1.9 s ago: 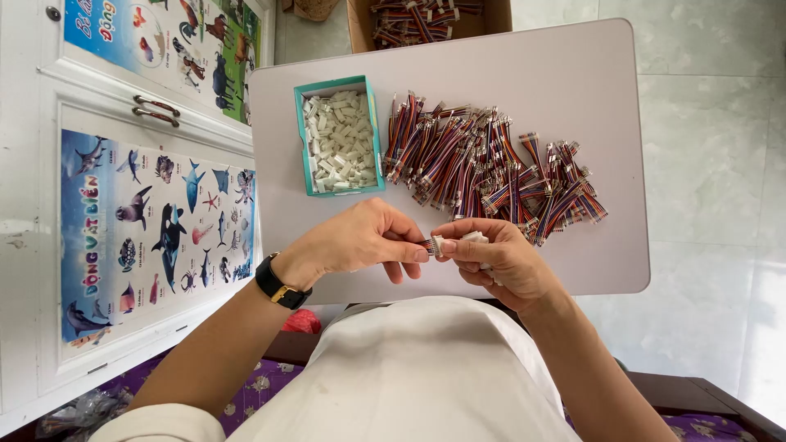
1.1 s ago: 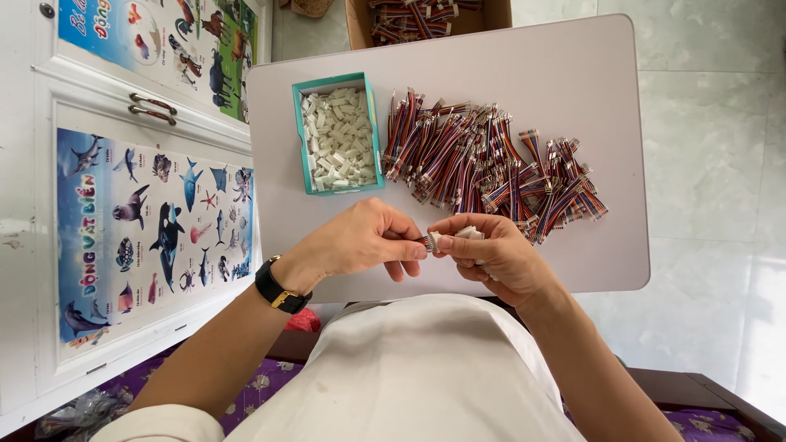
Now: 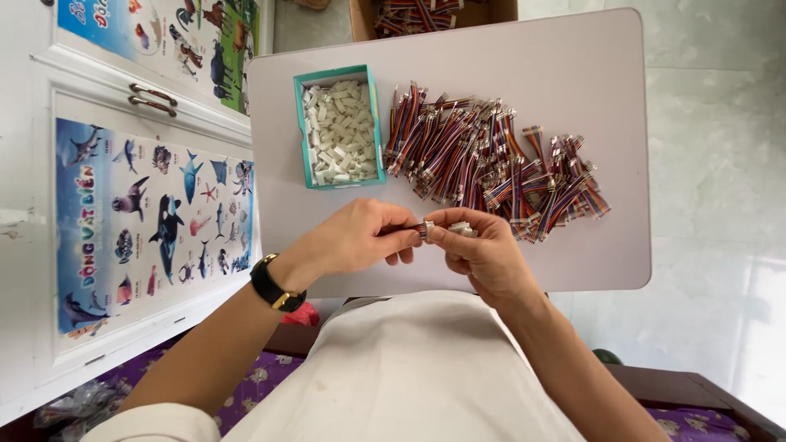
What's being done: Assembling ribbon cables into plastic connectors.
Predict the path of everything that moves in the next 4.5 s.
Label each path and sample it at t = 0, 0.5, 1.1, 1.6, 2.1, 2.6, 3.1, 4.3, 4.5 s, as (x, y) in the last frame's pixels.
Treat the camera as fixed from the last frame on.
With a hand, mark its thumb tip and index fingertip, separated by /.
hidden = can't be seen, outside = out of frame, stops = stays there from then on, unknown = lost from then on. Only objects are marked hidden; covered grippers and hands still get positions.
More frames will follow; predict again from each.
multicolored ribbon cable: (400, 228) (397, 226) (360, 225) (333, 219) stops
multicolored ribbon cable: hidden hidden hidden hidden hidden (441, 196) (428, 222) (418, 231) (416, 243)
handful of white plastic connectors: (463, 230) (460, 230) (459, 253) (463, 264) (492, 248) (472, 259) (498, 256) (489, 230) (486, 236)
white plastic connector: (427, 230) (427, 229) (384, 225) (373, 210) (373, 210) (373, 210) hidden hidden hidden
left hand: (417, 238)/(412, 255) (419, 237)/(414, 255) (376, 229)/(375, 237) (425, 257)/(458, 238) (431, 194)/(425, 196) (451, 219)/(460, 209) (441, 199)/(455, 198) (437, 215)/(447, 214) (438, 233)/(445, 229)
right hand: (430, 233)/(432, 222) (428, 233)/(430, 222) (445, 221)/(426, 228) (448, 224)/(431, 198) (481, 208)/(466, 207) (450, 233)/(438, 233) (469, 226)/(453, 222) (488, 202)/(447, 184) (476, 196)/(451, 190)

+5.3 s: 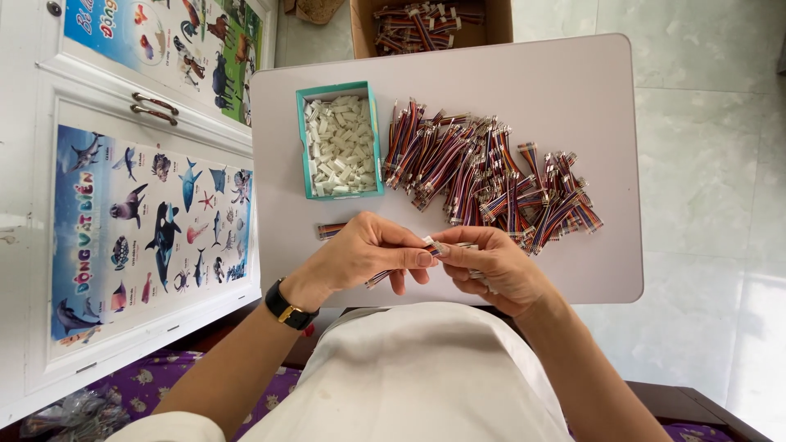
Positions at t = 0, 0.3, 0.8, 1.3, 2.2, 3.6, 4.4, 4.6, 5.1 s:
multicolored ribbon cable: (400, 264) (395, 267) (394, 263) (394, 265) (400, 257) (399, 238) (408, 233) (408, 234) (367, 233)
handful of white plastic connectors: (476, 264) (490, 270) (494, 270) (489, 265) (479, 245) (458, 239) (464, 238) (459, 240) (488, 246)
left hand: (428, 261)/(433, 262) (425, 265)/(430, 271) (426, 259)/(429, 264) (424, 264)/(427, 269) (426, 256)/(429, 263) (413, 242)/(410, 261) (415, 242)/(409, 247) (415, 243)/(408, 248) (385, 221)/(381, 218)
right hand: (444, 250)/(436, 244) (452, 249)/(443, 239) (457, 248)/(445, 230) (451, 251)/(441, 231) (448, 253)/(445, 237) (425, 241)/(425, 232) (438, 237)/(436, 228) (432, 238)/(430, 229) (475, 207)/(462, 209)

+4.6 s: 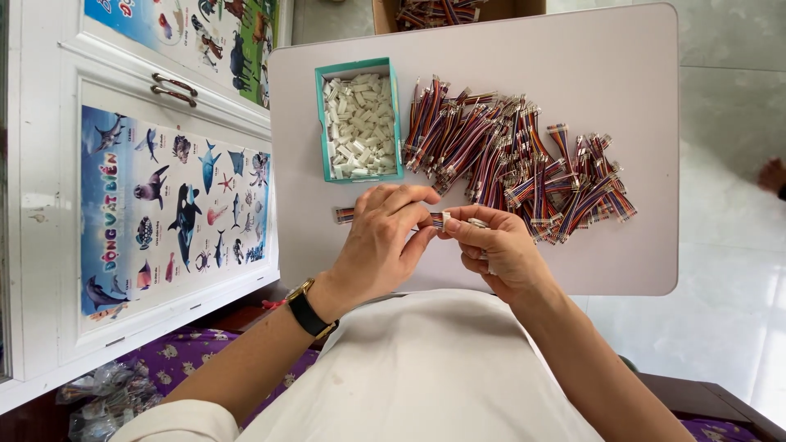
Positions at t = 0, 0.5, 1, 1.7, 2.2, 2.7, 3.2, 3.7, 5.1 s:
multicolored ribbon cable: (427, 221) (384, 219) (341, 218) stops
multicolored ribbon cable: hidden hidden hidden (435, 198) (418, 255) (415, 257) (415, 265) (415, 248) (388, 261)
handful of white plastic connectors: (479, 227) (508, 234) (487, 220) (479, 220) (472, 220) (469, 229) (473, 233) (472, 249) (483, 241)
left hand: (432, 229)/(425, 234) (401, 206)/(398, 203) (465, 199)/(466, 190) (437, 175)/(453, 169) (438, 248)/(445, 243) (436, 244)/(441, 244) (439, 249)/(444, 252) (433, 228)/(442, 233) (418, 261)/(424, 266)
right hand: (451, 224)/(448, 215) (496, 192)/(482, 194) (477, 180)/(466, 195) (447, 245)/(441, 250) (445, 222)/(442, 219) (439, 233)/(439, 222) (437, 231)/(433, 224) (451, 213)/(446, 220) (447, 251)/(438, 236)

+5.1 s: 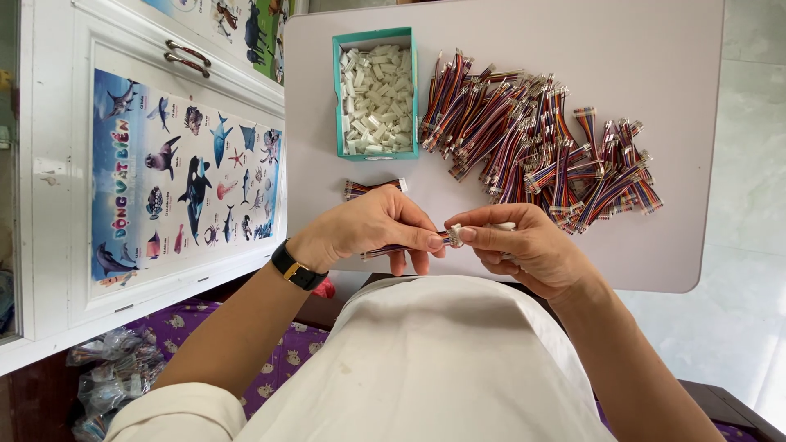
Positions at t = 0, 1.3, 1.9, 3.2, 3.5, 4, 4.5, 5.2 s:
multicolored ribbon cable: (405, 246) (414, 241) (423, 231) (420, 218) (392, 179) stops
multicolored ribbon cable: hidden hidden hidden hidden hidden hidden (497, 181) (446, 239)
handful of white plastic connectors: (505, 230) (500, 229) (493, 228) (498, 230) (505, 231) (517, 233) (529, 235) (517, 231)
white plastic connector: (456, 236) (456, 234) (451, 227) (443, 219) (435, 206) (422, 185) stops
left hand: (436, 247)/(442, 252) (435, 244)/(444, 249) (443, 239)/(443, 250) (434, 224)/(429, 236) (480, 210)/(479, 199) (503, 228)/(502, 227) (503, 215)/(517, 205) (465, 216)/(477, 215)
right hand: (466, 238)/(457, 223) (464, 237)/(458, 223) (456, 231)/(456, 219) (457, 224)/(459, 219) (592, 201)/(573, 207) (573, 212)/(577, 214) (497, 227)/(491, 228) (491, 205)/(479, 210)

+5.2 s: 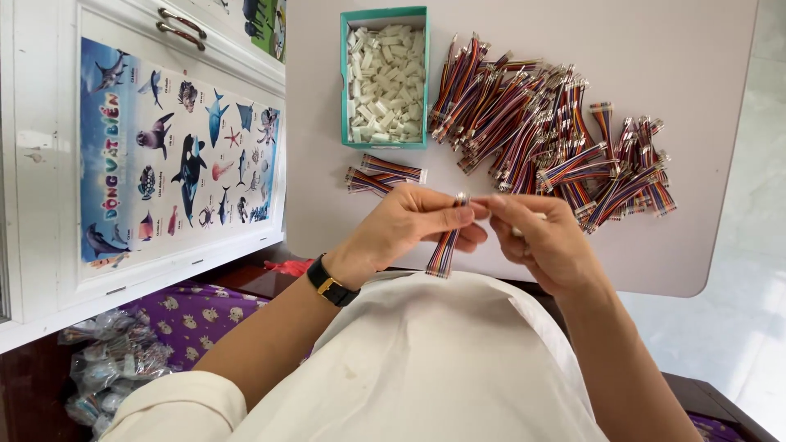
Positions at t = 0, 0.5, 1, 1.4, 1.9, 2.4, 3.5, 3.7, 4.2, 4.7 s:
multicolored ribbon cable: (448, 236) (440, 237) (447, 246) (444, 251) (442, 249) (426, 256) (441, 243) (454, 230) (452, 225) (450, 222)
handful of white plastic connectors: (521, 231) (513, 217) (498, 241) (499, 243) (501, 253) (500, 240) (495, 234) (503, 230) (499, 228) (495, 228)
white plastic connector: hidden hidden hidden (470, 217) (469, 229) (462, 243) (461, 235) (468, 227) (465, 223) (464, 222)
left hand: (470, 214)/(481, 213) (461, 215)/(464, 219) (458, 234)/(464, 242) (456, 240)/(464, 247) (456, 239)/(461, 249) (443, 251)/(447, 260) (452, 240)/(451, 250) (454, 233)/(461, 252) (454, 231)/(443, 250) (451, 231)/(448, 245)
right hand: (496, 202)/(483, 207) (476, 203)/(473, 201) (482, 200)/(472, 202) (478, 220)/(460, 203) (474, 226)/(457, 216) (472, 251)/(465, 236) (465, 243)/(465, 229) (467, 233)/(470, 218) (460, 229)/(462, 216) (460, 228)/(462, 215)

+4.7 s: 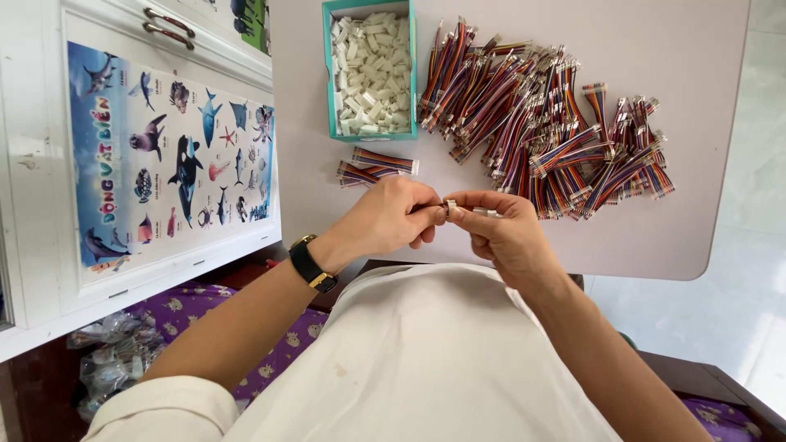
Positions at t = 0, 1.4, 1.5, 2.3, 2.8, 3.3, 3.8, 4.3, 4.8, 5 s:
multicolored ribbon cable: (425, 206) (386, 185) stops
multicolored ribbon cable: (566, 144) (566, 144) (559, 153) (485, 171) (442, 194) (431, 208) (449, 242) (442, 245) (420, 223) (415, 228)
handful of white plastic connectors: (485, 214) hidden hidden (514, 245) (503, 224) hidden hidden hidden (504, 232) (499, 221)
white plastic connector: (451, 209) hidden hidden (424, 169) stops
left hand: (440, 219)/(437, 233) (447, 195)/(452, 180) (472, 195)/(474, 188) (490, 209)/(493, 216) (448, 174)/(460, 167) (451, 183)/(463, 182) (476, 226)/(480, 232) (475, 224)/(473, 237) (451, 202)/(461, 206) (447, 214)/(454, 215)
right hand: (449, 215)/(451, 202) (556, 185)/(564, 194) (538, 176)/(543, 187) (495, 214)/(494, 222) (470, 225)/(474, 226) (491, 207)/(480, 207) (477, 186)/(460, 194) (478, 189)/(465, 191) (494, 208)/(453, 175) (491, 191)/(464, 174)

